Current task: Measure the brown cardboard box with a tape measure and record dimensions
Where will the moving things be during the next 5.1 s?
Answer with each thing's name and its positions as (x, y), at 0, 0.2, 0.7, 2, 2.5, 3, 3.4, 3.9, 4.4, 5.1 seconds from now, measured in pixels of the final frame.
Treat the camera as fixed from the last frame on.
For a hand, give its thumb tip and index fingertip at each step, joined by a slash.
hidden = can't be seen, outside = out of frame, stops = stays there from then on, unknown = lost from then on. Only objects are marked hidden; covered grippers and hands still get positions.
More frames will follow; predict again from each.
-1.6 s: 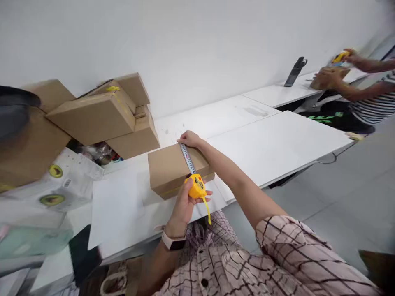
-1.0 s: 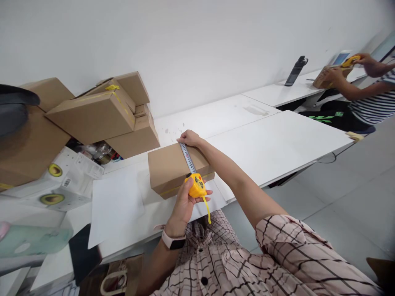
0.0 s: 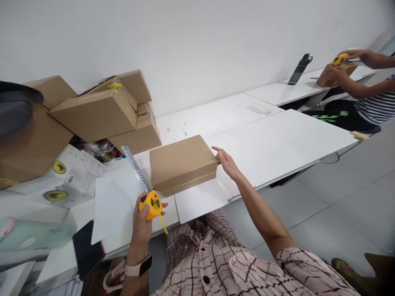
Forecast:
brown cardboard box with yellow tape: (183, 164) (180, 165) (177, 154) (177, 154) (179, 160) (177, 146) stops
yellow tape measure: (151, 205) (144, 192) (185, 189) (195, 190) (142, 195) (155, 174) (161, 172) (171, 195) (179, 207) (155, 190)
white paper sheet with writing: (201, 200) (201, 200) (201, 200) (201, 200) (201, 200) (201, 200) (201, 200) (201, 200) (201, 200) (194, 188)
left hand: (149, 204)/(148, 194) (141, 191)/(142, 181) (190, 188)/(185, 178) (200, 188)/(194, 180) (143, 194)/(140, 185) (159, 171)/(151, 164) (167, 170)/(160, 164) (177, 199)/(173, 187) (185, 216)/(184, 200) (160, 194)/(153, 180)
right hand: (218, 152)/(211, 149) (203, 145)/(202, 143) (192, 127)/(190, 133) (189, 133)/(178, 131) (196, 136)/(196, 123) (199, 142)/(202, 134) (195, 141)/(198, 136) (206, 152)/(207, 141) (219, 167)/(214, 165) (188, 197)/(185, 188)

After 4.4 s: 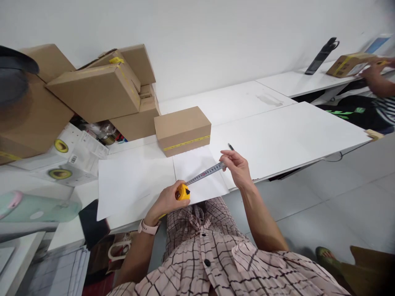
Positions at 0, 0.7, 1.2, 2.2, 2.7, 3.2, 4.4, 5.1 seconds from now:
yellow tape measure: (183, 192) (158, 175) (153, 176) stops
red and black pen: (232, 150) (232, 150) (232, 150) (198, 152) (188, 155) stops
left hand: (188, 200)/(187, 186) (163, 179)/(156, 164) (195, 185)/(190, 170) (197, 185)/(191, 171) (194, 180)/(189, 169) (194, 179)/(188, 167) unknown
right hand: (228, 155)/(221, 153) (191, 184)/(188, 175) (199, 194)/(194, 183) (194, 155)/(189, 152) (180, 156)/(183, 159) (184, 158)/(187, 160) stops

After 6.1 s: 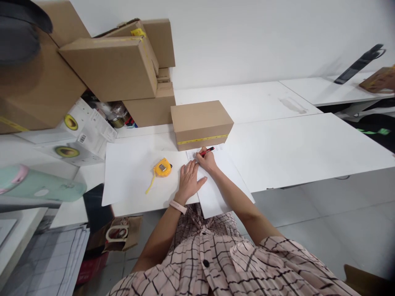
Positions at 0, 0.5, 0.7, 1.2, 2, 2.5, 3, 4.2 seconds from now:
yellow tape measure: (162, 168) (162, 168) (162, 168) (162, 168) (186, 178) (184, 165) (158, 120) (196, 161)
red and black pen: (205, 151) (206, 151) (206, 151) (212, 154) (231, 167) stops
right hand: (197, 153)/(200, 156) (198, 153)/(201, 156) (198, 153)/(201, 156) (204, 152)/(204, 155) (210, 169)/(203, 168) (221, 151)/(220, 149) (228, 107)/(228, 106) (212, 98)/(210, 101)

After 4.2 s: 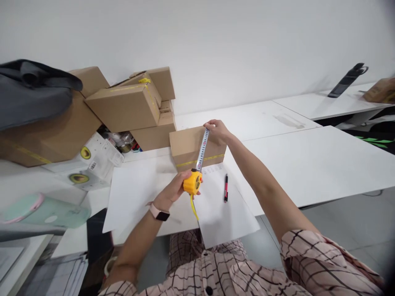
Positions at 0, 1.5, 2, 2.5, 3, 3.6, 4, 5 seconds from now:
yellow tape measure: (193, 183) (176, 172) (176, 161) (216, 184) (224, 187) (215, 197) (209, 212) (171, 191)
left hand: (192, 170)/(201, 175) (175, 168)/(173, 165) (178, 156)/(173, 153) (219, 177)/(215, 173) (227, 182)/(222, 178) (220, 199)/(214, 188) (213, 215)/(209, 201) (180, 197)/(169, 180)
right hand: (205, 124)/(205, 126) (228, 134)/(222, 138) (215, 124)/(216, 122) (216, 125)/(206, 120) (212, 125)/(202, 123) (208, 130)/(207, 124) (210, 151)/(209, 145) (220, 183)/(226, 180)

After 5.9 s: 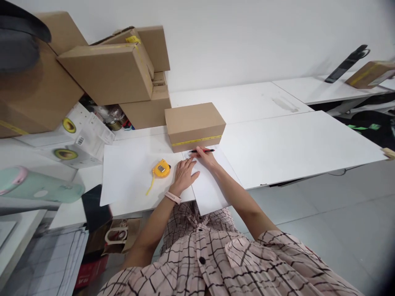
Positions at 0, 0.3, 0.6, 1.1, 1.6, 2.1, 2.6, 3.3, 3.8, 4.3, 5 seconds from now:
red and black pen: (202, 151) (205, 152) (205, 150) (203, 151) (203, 151) (203, 151) (205, 150) (205, 151) (205, 150) (205, 151) (223, 161)
right hand: (196, 146)/(195, 152) (195, 150)/(196, 151) (196, 151)/(199, 154) (194, 152)/(197, 156) (195, 153)/(197, 156) (195, 153)/(198, 155) (196, 152)/(198, 155) (196, 152)/(199, 155) (196, 152)/(199, 155) (197, 152)/(199, 155) (219, 155)/(215, 152)

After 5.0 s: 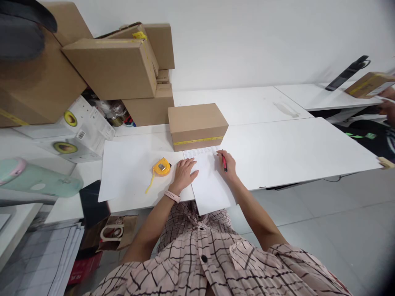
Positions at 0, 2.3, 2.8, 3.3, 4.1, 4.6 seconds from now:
yellow tape measure: (162, 168) (155, 118) (155, 117) (196, 150) (200, 142) (168, 152)
red and black pen: (224, 162) (233, 163) stops
left hand: (197, 171)/(198, 163) (154, 112)/(155, 114) (154, 113)/(156, 114) (198, 141)/(203, 144) (205, 130)/(206, 135) (178, 147)/(168, 142)
right hand: (221, 156)/(217, 153) (213, 111)/(216, 114) (215, 109)/(221, 113) (200, 94)/(197, 102) (195, 103)/(194, 107) (232, 104)/(225, 106)

